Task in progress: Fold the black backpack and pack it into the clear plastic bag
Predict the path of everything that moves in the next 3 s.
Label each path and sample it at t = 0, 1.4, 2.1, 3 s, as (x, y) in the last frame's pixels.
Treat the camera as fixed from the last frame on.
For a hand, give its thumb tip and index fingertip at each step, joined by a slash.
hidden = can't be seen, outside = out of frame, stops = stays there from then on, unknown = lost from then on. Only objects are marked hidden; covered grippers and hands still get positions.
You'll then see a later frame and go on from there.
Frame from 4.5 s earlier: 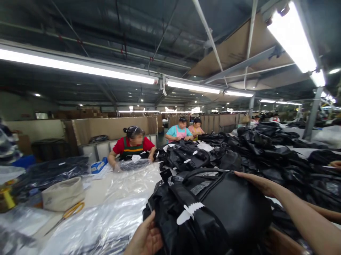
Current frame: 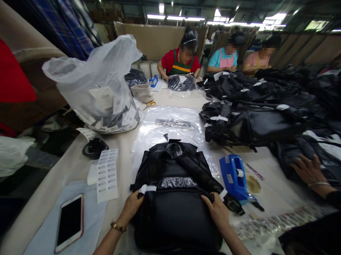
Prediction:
left hand: (146, 194)/(146, 192) (156, 202)/(160, 191) stops
right hand: (204, 195)/(209, 195) (204, 198)/(208, 194) (211, 190)/(217, 185) (202, 203)/(204, 196)

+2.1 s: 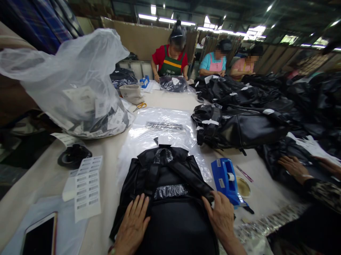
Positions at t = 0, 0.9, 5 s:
black backpack: (168, 207) (163, 206) (164, 159)
left hand: (146, 215)/(149, 199) (145, 215)/(149, 200) (171, 149)/(166, 152)
right hand: (203, 197)/(209, 191) (193, 212)/(195, 203) (207, 151)/(210, 152)

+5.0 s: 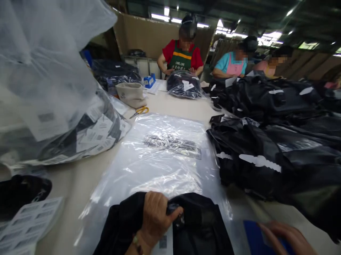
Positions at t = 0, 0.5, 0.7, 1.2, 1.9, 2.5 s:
black backpack: (165, 230) (162, 224) (161, 221) (159, 216) (160, 221) (155, 228)
right hand: (249, 220)/(252, 216) (174, 193)/(164, 182) (172, 173)/(166, 170) (172, 160)/(172, 165) (179, 175)/(172, 163) (184, 189)/(173, 185)

